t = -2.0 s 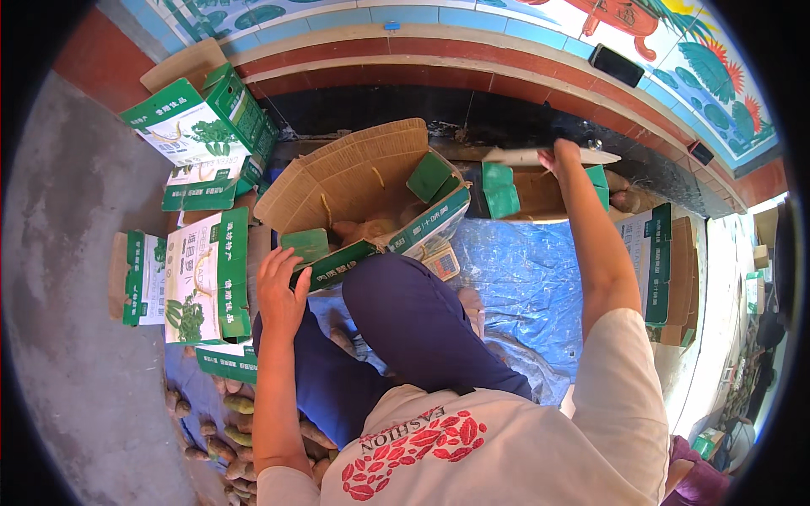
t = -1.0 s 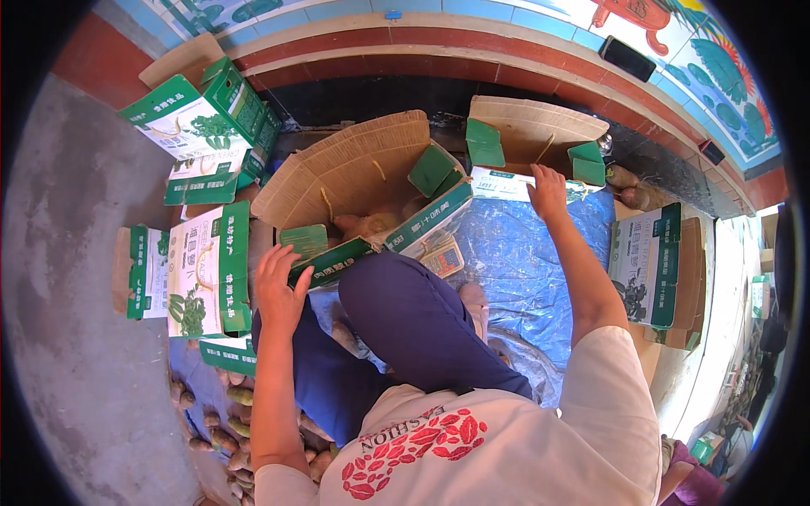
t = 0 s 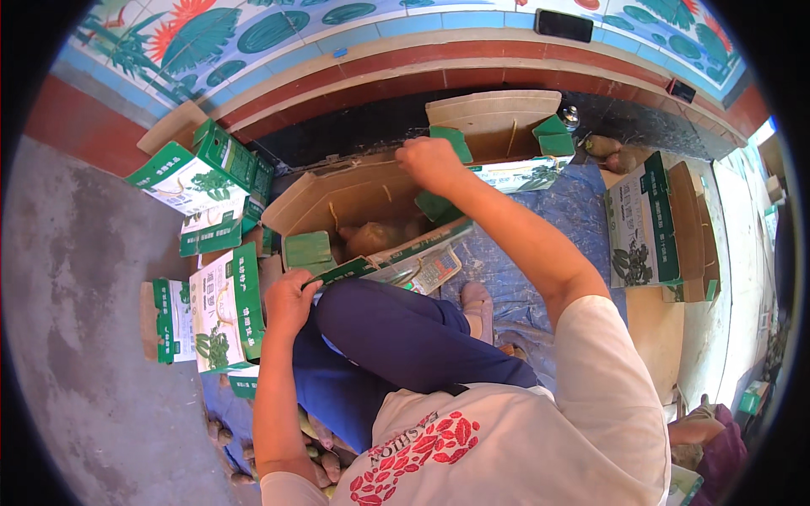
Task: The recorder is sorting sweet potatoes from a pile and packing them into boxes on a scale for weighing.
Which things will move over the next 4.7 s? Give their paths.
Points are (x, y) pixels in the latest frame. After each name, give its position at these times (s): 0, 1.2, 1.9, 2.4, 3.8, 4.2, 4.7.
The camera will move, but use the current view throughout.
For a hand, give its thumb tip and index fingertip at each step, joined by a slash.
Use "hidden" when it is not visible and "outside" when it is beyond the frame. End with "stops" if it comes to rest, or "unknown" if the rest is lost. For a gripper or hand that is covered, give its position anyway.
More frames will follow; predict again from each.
green and white cardboard box with sweet potatoes: (367, 228) (619, 343) (579, 337) stops
green and white cardboard box: (502, 143) (502, 143) (502, 143) (502, 143) (502, 143) (505, 141) (517, 159)
green and white cardboard box: (652, 228) (652, 228) (643, 222) (651, 127) (349, 224) stops
left hand: (318, 285)/(310, 284) (485, 243)/(492, 232) (276, 260)/(277, 251) (275, 262)/(276, 254) (295, 280)/(290, 271) (288, 279)/(290, 272) (280, 278)/(289, 274)
right hand: (407, 165)/(406, 163) (667, 324)/(665, 318) (670, 227)/(676, 225) (714, 170)/(712, 166) (483, 141)/(482, 127) (532, 180)/(530, 164) (536, 195)/(542, 192)

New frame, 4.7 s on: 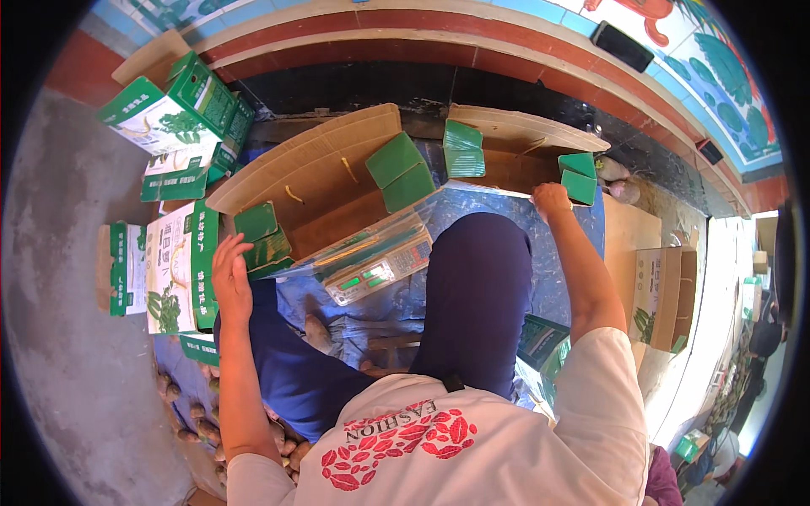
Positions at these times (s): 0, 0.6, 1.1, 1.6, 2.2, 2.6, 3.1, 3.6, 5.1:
green and white cardboard box: (521, 158) (567, 165) (538, 147) (534, 144) stops
left hand: (238, 255)/(248, 248) (237, 252)/(247, 247) (241, 253)/(249, 247) (249, 257)/(251, 250) (246, 248)/(253, 240) (245, 248)/(255, 241) (177, 302)/(196, 288) (276, 372)/(279, 375) (331, 310)/(328, 305)
right hand: (532, 200)/(540, 199) (559, 208)/(565, 207) (544, 195)/(549, 176) (540, 182)/(548, 155) (363, 157)/(373, 141) (346, 197)/(356, 189) (347, 261)/(344, 238) (368, 230)/(360, 226) (378, 237)/(366, 222)

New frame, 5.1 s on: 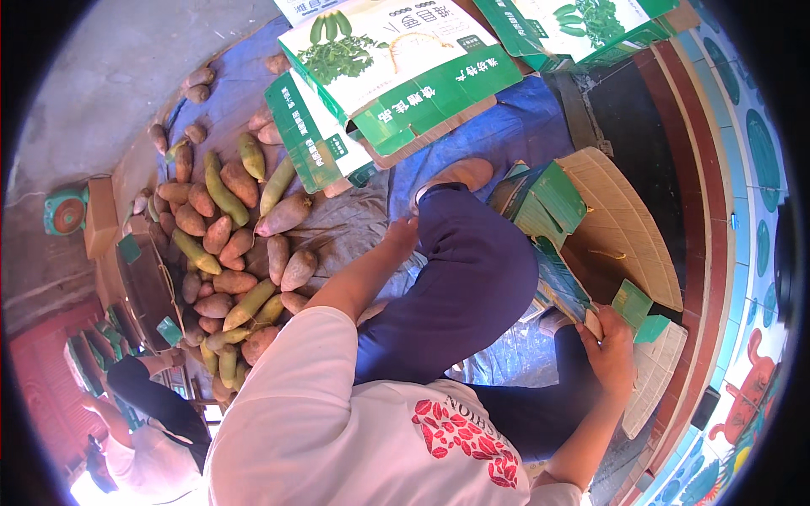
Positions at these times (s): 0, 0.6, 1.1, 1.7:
sweet potato: hidden (364, 244) (476, 136) (564, 236)
left hand: (414, 234)/(415, 226) (367, 256)/(353, 234) (476, 171)/(445, 106) (547, 251)/(557, 214)
right hand: (583, 327)/(591, 309) (582, 322)/(582, 300) (583, 310)/(577, 298) (582, 301)/(574, 291)

